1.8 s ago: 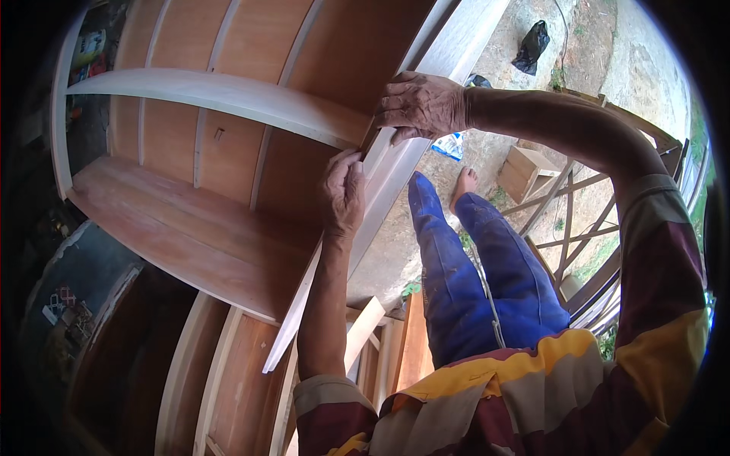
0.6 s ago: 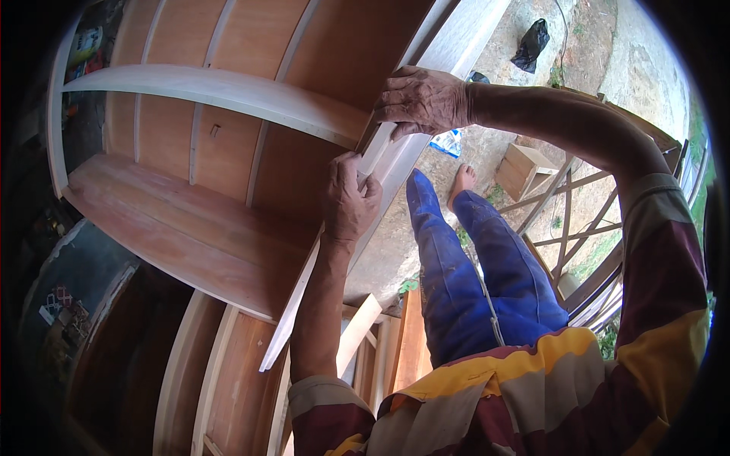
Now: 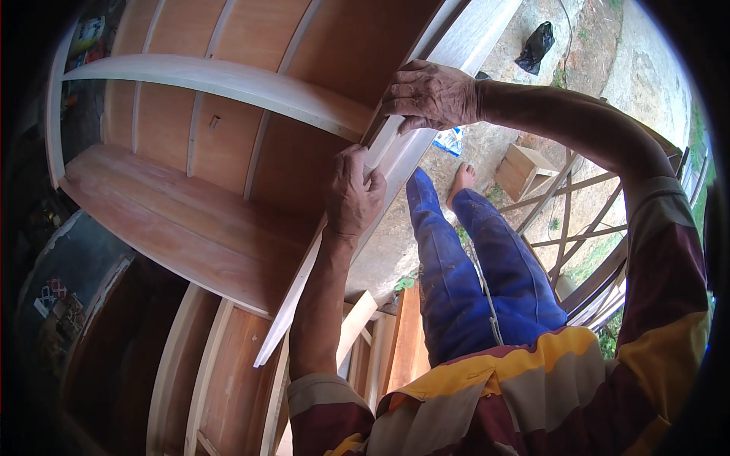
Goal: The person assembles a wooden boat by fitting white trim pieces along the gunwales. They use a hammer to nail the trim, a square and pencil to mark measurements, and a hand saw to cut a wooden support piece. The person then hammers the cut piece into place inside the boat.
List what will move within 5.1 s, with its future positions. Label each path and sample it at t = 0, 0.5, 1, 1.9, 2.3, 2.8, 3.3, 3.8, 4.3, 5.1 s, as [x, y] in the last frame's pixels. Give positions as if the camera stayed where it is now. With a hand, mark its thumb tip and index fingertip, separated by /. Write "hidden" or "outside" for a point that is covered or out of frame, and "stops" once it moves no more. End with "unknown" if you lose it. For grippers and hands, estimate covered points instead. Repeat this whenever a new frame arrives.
green-handled hammer: hidden [489, 97] [489, 97] [489, 97] [489, 97] [489, 97] [489, 97] [489, 97] [484, 93] [476, 83]
long tapered white trim board: [380, 158] [398, 128] [356, 128] [392, 139] [399, 155] [400, 156] [400, 136] [346, 115] [312, 90] [295, 127]
short pale wooden block: [376, 145] [372, 131] [340, 126] [374, 142] [388, 133] [395, 136] [377, 147] [329, 162] [316, 162] [282, 149]
left hand: [373, 171]/[365, 149] [360, 148]/[349, 128] [343, 138]/[332, 128] [375, 138]/[349, 135] [391, 147]/[362, 134] [397, 152]/[362, 139] [373, 158]/[355, 142] [338, 170]/[313, 154] [341, 176]/[296, 167] [287, 172]/[267, 153]
right hand: [406, 133]/[386, 108] [389, 133]/[377, 111] [473, 229]/[476, 211] [525, 247]/[524, 239] [498, 228]/[499, 221] [492, 218]/[493, 214] [492, 173]/[491, 170] [481, 108]/[479, 106] [471, 93]/[477, 93] [474, 87]/[478, 78]

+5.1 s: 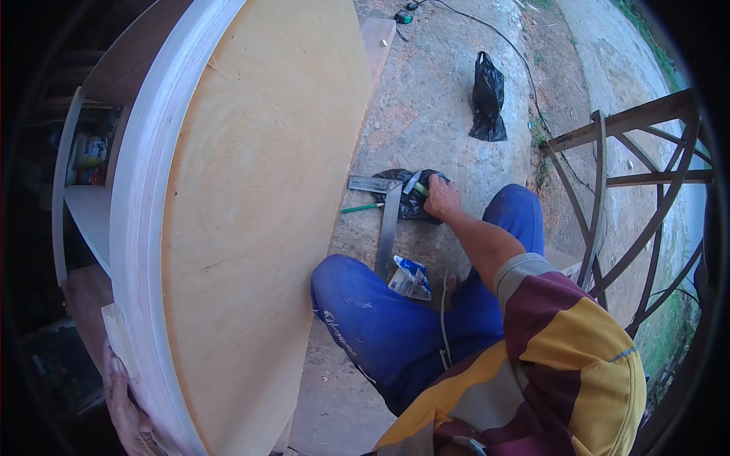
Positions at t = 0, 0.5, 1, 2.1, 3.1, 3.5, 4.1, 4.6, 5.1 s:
green-handled hammer: [427, 192] [458, 168] [454, 182] stops
crumpled black plastic bag: [413, 196] [413, 196] [412, 195] [415, 202] [414, 197] [417, 198] [402, 225] stops
long tapered white trim board: [135, 313] [134, 310] [135, 307] [143, 311] [142, 314] [144, 311] [151, 314] [161, 328] [163, 334]
short pale wooden block: [119, 336] [120, 333] [120, 333] [123, 334] [123, 333] [125, 333] [128, 331] [125, 332] [137, 338]
small metal nail: hidden hidden hidden hidden hidden hidden [391, 188] [259, 250] [95, 344]
left hand: [111, 362]/[112, 338] [112, 359]/[112, 333] [113, 355]/[114, 331] [116, 354]/[118, 330] [116, 350]/[121, 325] [119, 351]/[123, 324] [121, 350]/[125, 325] [127, 344]/[134, 321] [136, 333]/[138, 304]
right hand: [430, 197]/[433, 182] [446, 165]/[456, 154] [394, 206]/[397, 200] [423, 195]/[426, 192] [418, 198]/[417, 194] [422, 195]/[423, 197] [400, 193]/[397, 182] [283, 261]/[264, 249] [99, 339]/[91, 345]

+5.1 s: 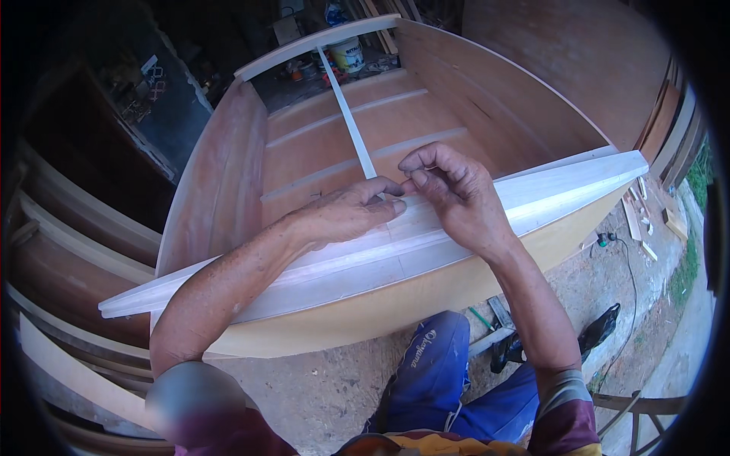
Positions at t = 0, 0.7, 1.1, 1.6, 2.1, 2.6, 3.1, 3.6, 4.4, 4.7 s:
green-handled hammer: [562, 345] [562, 345] [562, 345] [562, 345] [562, 345] [561, 348] [616, 216] [509, 174] [499, 164] [459, 171]
small metal nail: [407, 174] [385, 188] [388, 189] [407, 178] [380, 194] [409, 184] [401, 184] [399, 188] stops
left hand: [399, 208]/[398, 197] [379, 198]/[385, 189] [382, 198]/[386, 192] [391, 193]/[394, 188] [352, 190]/[359, 191] [393, 192]/[394, 188] [393, 192]/[396, 189] [393, 198]/[395, 196] stops
right hand: [416, 179]/[404, 170] [400, 189]/[398, 187] [405, 191]/[396, 189] [417, 186]/[392, 178] [559, 306]/[558, 300] [555, 349]/[559, 349] [527, 235]/[520, 177] [504, 204]/[478, 154] [508, 199]/[485, 148] [507, 198]/[479, 147]

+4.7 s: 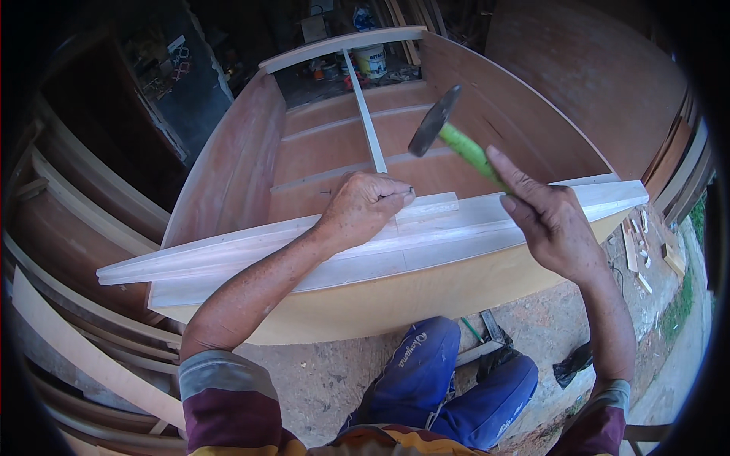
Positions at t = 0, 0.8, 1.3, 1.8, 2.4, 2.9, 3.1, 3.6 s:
green-handled hammer: [472, 154] [427, 170] [439, 164] [446, 156] [563, 77] [451, 151] [424, 202] [511, 97]
left hand: [408, 201]/[406, 201] [394, 229]/[398, 204] [414, 221]/[408, 209] [414, 220]/[407, 210] [414, 222]/[408, 212] [413, 221]/[408, 210] [412, 223]/[405, 214] [412, 223]/[393, 183]
right hand: [508, 209]/[488, 161] [452, 207]/[443, 195] [472, 201]/[459, 164] [512, 206]/[501, 154] [551, 166]/[552, 115] [521, 195]/[522, 144] [515, 211]/[505, 162] [521, 191]/[517, 129]

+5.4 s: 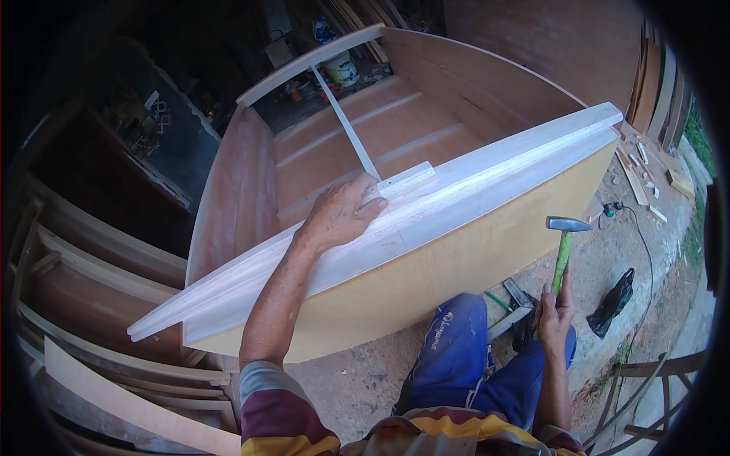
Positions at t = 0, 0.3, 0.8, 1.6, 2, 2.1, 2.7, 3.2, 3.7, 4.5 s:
green-handled hammer: [562, 260] [552, 288] [464, 246] [469, 145] [473, 152] [474, 160] [445, 154] [437, 157] [435, 154] [518, 174]
long tapered white trim board: [388, 214] [390, 216] [396, 216] [395, 214] [402, 206] [401, 207] [397, 208] [395, 214] stops
short pale wooden block: [401, 182] [400, 184] [406, 186] [407, 186] [425, 199] [425, 200] [418, 185] stops
left hand: [381, 204]/[374, 192] [380, 206]/[375, 192] [381, 198]/[379, 195] [389, 206]/[382, 196] [403, 222]/[394, 197] [402, 223]/[392, 199] [397, 211]/[385, 191] [391, 213]/[386, 190] [388, 211]/[384, 191] [386, 214]/[385, 179]
right hand: [548, 285]/[567, 262] [541, 306]/[555, 287] [495, 246]/[466, 228] [461, 176]/[460, 158] [463, 178]/[456, 167] [461, 185]/[454, 173] [449, 186]/[452, 175] [449, 189]/[457, 180] [446, 187]/[457, 179] [509, 202]/[512, 170]

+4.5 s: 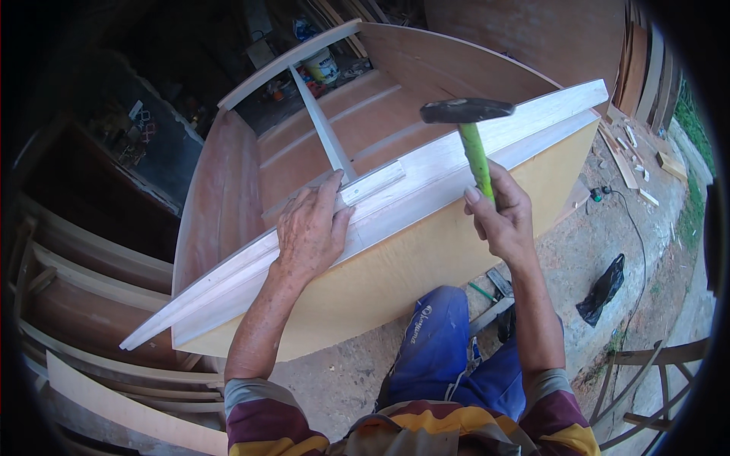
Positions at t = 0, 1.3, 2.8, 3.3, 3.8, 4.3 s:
green-handled hammer: [478, 163] [465, 313] hidden hidden hidden hidden
metal try square: [490, 313] [490, 313] [507, 298] [564, 236] [403, 195] [417, 211]
green pencil: [482, 293] [482, 293] [518, 309] [563, 247] [425, 166] [440, 175]
short pale wooden block: [371, 185] [351, 185] [390, 195] [391, 198] [369, 206] [369, 216]
left hand: [344, 213]/[339, 178] [340, 196]/[334, 191] [376, 218]/[358, 196] [381, 221]/[358, 189] [383, 224]/[336, 165] [382, 233]/[350, 193]
right hand: [468, 193]/[472, 159] [475, 315]/[472, 313] [497, 307]/[500, 309] [540, 267]/[545, 252] [429, 231]/[440, 189] [438, 240]/[451, 200]

